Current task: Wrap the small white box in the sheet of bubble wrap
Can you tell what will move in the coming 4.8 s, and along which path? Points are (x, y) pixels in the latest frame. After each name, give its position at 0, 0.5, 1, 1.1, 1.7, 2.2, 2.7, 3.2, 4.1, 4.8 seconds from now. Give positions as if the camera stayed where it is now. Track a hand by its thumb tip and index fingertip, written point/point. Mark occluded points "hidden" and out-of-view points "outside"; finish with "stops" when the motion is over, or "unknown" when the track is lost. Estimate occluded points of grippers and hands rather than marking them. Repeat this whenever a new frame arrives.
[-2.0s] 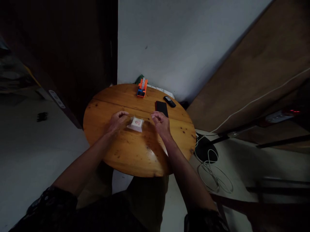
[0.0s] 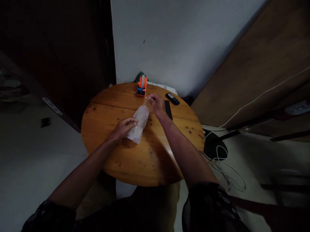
sheet of bubble wrap: (138, 124) (136, 127) (143, 123) (142, 122) (141, 122) (142, 123) (140, 124) (134, 126) (135, 131) (135, 131)
left hand: (138, 124)/(137, 123) (134, 121)/(135, 115) (136, 124)/(133, 115) (131, 122)/(131, 118) (124, 116)/(125, 111) (132, 132)/(138, 131) (134, 136)/(139, 131) (138, 147)/(139, 148) (148, 150)/(147, 154) (155, 156)/(158, 144)
right hand: (149, 97)/(148, 100) (140, 123)/(142, 119) (154, 118)/(151, 118) (155, 118)/(153, 117) (158, 119)/(157, 114) (158, 119)/(157, 113) (157, 120)/(158, 115) (156, 119)/(157, 114) (156, 119)/(157, 114) (158, 119)/(160, 113)

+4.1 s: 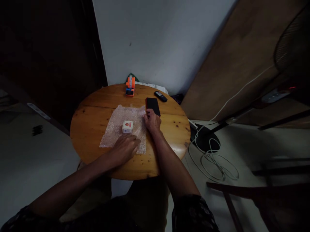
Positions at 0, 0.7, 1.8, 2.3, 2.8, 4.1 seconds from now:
small white box: (128, 126) (128, 126) (160, 125) stops
left hand: (136, 145)/(136, 149) (144, 150)/(147, 139) (145, 149)/(148, 140) (125, 133)/(129, 127) (123, 132)/(123, 124) (131, 141)/(134, 134)
right hand: (145, 115)/(145, 111) (147, 116)/(148, 110) (158, 123)/(158, 115) (138, 128)/(133, 124) (136, 125)/(136, 119) (139, 123)/(138, 119)

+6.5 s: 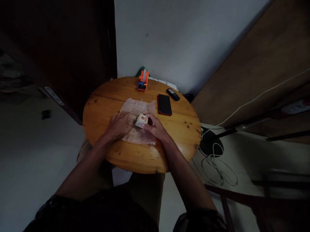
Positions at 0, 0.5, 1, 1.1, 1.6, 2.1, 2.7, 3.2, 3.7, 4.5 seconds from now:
small white box: (141, 121) (140, 121) (138, 120) (138, 120) (138, 120) (138, 120) (138, 120) (140, 123) (139, 124) (129, 123)
sheet of bubble wrap: (138, 121) (138, 121) (138, 121) (138, 121) (138, 121) (139, 118) (143, 114) (142, 117) (137, 114) (131, 110)
left hand: (129, 125)/(132, 113) (128, 127)/(132, 114) (128, 127)/(132, 114) (128, 127)/(132, 114) (122, 137)/(129, 126) (127, 130)/(130, 131) (133, 115)/(135, 110) (137, 120)/(136, 121) (135, 121)/(135, 122) (120, 118)/(123, 113)
right hand: (141, 125)/(142, 118) (141, 127)/(140, 116) (140, 126)/(139, 115) (140, 126)/(139, 115) (140, 126)/(140, 114) (143, 121)/(143, 113) (147, 119)/(148, 121) (145, 121)/(148, 122) (150, 122)/(148, 122) (138, 126)/(136, 123)

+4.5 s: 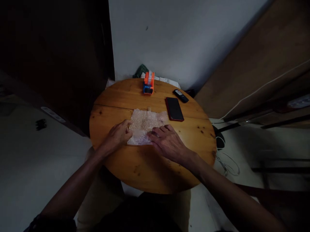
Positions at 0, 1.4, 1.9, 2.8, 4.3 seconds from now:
small white box: (139, 135) (145, 137) (153, 137) (154, 135) (151, 137)
sheet of bubble wrap: (145, 127) (151, 125) (156, 124) (155, 127) (152, 128)
left hand: (130, 133)/(132, 125) (149, 134)/(144, 136) (152, 140)/(155, 139) (152, 138)/(155, 135) (150, 138)/(149, 134)
right hand: (152, 141)/(148, 136) (149, 141)/(145, 130) (154, 142)/(149, 123) (162, 137)/(163, 124) (161, 138)/(156, 121)

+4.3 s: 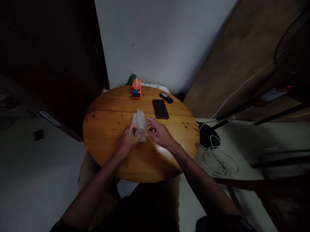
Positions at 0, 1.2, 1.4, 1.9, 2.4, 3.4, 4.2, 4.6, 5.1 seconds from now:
sheet of bubble wrap: (139, 125) (138, 125) (139, 124) (139, 132) (139, 138) (141, 131) stops
left hand: (138, 133)/(138, 130) (140, 134)/(142, 130) (139, 134)/(142, 128) (137, 133)/(132, 122) (136, 143)/(140, 132) (141, 128)/(139, 124) (138, 125)/(138, 127) (143, 133)/(141, 124) (141, 133)/(137, 119)
right hand: (147, 132)/(141, 117) (138, 120)/(141, 118) (139, 120)/(142, 119) (144, 132)/(143, 130) (143, 142)/(141, 139) (145, 132)/(146, 120) (140, 139)/(141, 131) (141, 137)/(142, 129) (143, 132)/(144, 117)

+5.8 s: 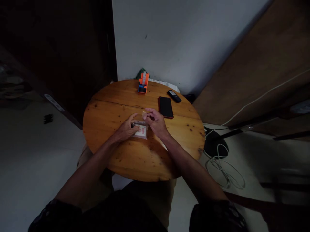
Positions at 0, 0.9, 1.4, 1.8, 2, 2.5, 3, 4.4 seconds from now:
left hand: (140, 129)/(139, 114) (140, 128)/(140, 113) (140, 128)/(141, 115) (139, 128)/(141, 121) (140, 128)/(140, 125) (138, 128)/(140, 126) (136, 128)/(139, 127) (132, 121)/(135, 120)
right hand: (143, 117)/(144, 111) (142, 126)/(137, 119) (142, 128)/(137, 127) (146, 138)/(136, 131) (142, 145)/(134, 135) (138, 145)/(133, 135) (168, 178)/(160, 174) unknown

